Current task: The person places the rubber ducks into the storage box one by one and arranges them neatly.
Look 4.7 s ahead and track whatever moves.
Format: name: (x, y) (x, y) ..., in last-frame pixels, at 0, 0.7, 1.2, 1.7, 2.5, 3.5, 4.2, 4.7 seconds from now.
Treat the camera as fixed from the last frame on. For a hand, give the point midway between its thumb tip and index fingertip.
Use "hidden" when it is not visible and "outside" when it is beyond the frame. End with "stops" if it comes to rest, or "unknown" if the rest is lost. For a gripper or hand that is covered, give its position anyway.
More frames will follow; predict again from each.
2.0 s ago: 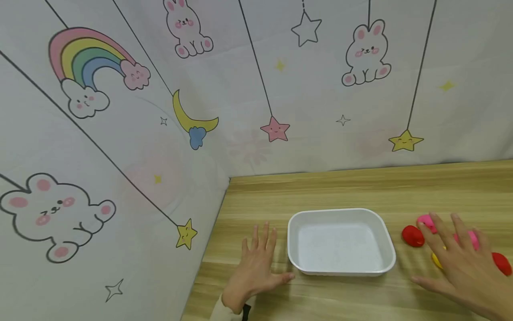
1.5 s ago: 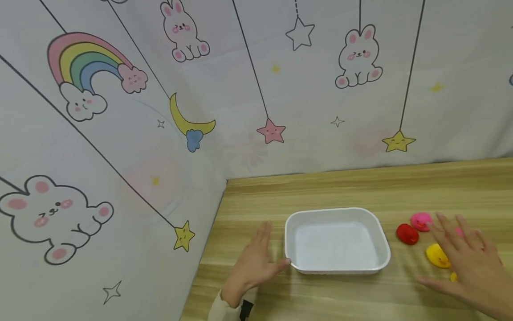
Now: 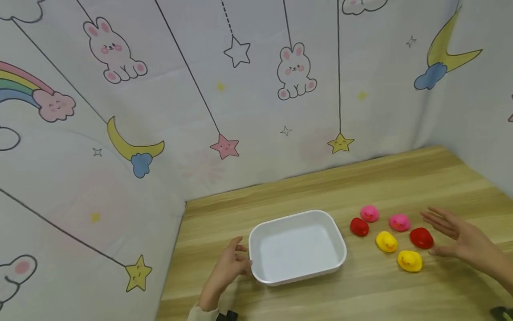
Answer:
red rubber duck: (422, 238) (422, 238) (419, 237) (415, 219) (364, 208) (294, 216) (265, 221) (257, 235)
right hand: (418, 224) (409, 232) (408, 233) (404, 216) (356, 207) (289, 215) (261, 222) (251, 236)

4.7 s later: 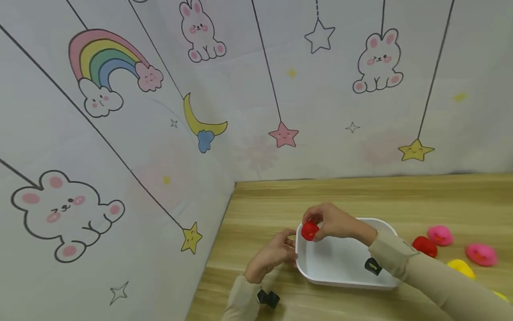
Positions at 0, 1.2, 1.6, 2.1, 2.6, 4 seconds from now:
red rubber duck: (310, 231) (317, 247) stops
right hand: (303, 231) (312, 245) (320, 230) (359, 208) (424, 212) (464, 241)

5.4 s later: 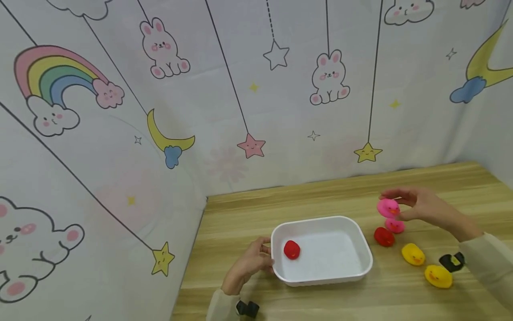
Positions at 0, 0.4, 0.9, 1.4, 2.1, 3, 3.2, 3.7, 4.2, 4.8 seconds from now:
pink rubber duck: (389, 208) (366, 209) (339, 213) (319, 215) (307, 234) (314, 247) stops
right hand: (379, 205) (357, 206) (331, 212) (311, 215) (301, 235) (308, 243) (309, 245) (317, 221) (357, 211) (391, 216)

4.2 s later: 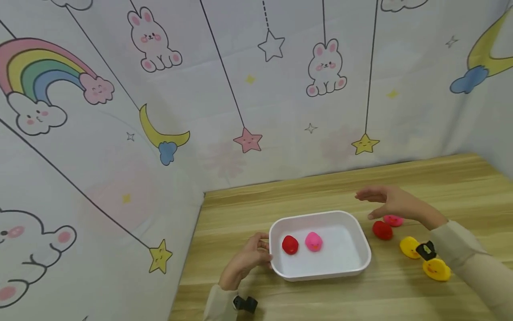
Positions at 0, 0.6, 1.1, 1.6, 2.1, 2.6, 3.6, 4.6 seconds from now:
pink rubber duck: (394, 219) (394, 219) (394, 219) (391, 218) (390, 217) (389, 206) (363, 201) (336, 222)
right hand: (354, 205) (388, 209) (385, 212) (383, 216) (379, 218) (379, 202) (355, 198) (327, 221)

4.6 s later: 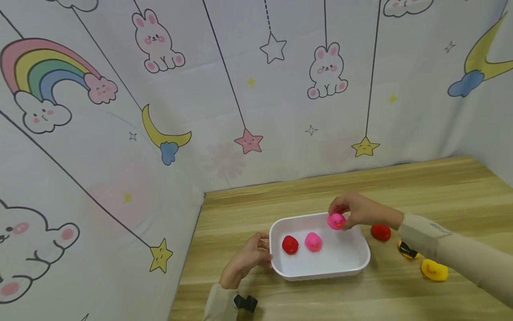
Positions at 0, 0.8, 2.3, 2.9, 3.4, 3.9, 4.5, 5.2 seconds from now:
pink rubber duck: (337, 221) (336, 234) stops
yellow rubber duck: (409, 249) (409, 249) (409, 249) (409, 249) (410, 247) (410, 235) (400, 221) (366, 209)
right hand: (327, 221) (326, 236) (369, 219) (398, 240) (399, 246) (399, 233) (391, 220) (357, 209)

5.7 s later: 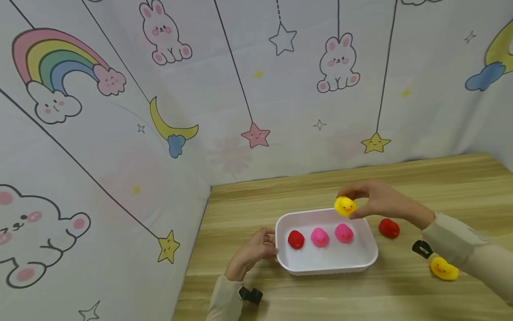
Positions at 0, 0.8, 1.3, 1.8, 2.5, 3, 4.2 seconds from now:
yellow rubber duck: (345, 206) (300, 221) (295, 239) (298, 249) (296, 256) (298, 258) (299, 259)
right hand: (336, 206) (292, 222) (288, 240) (291, 250) (293, 255) (295, 257) (333, 222)

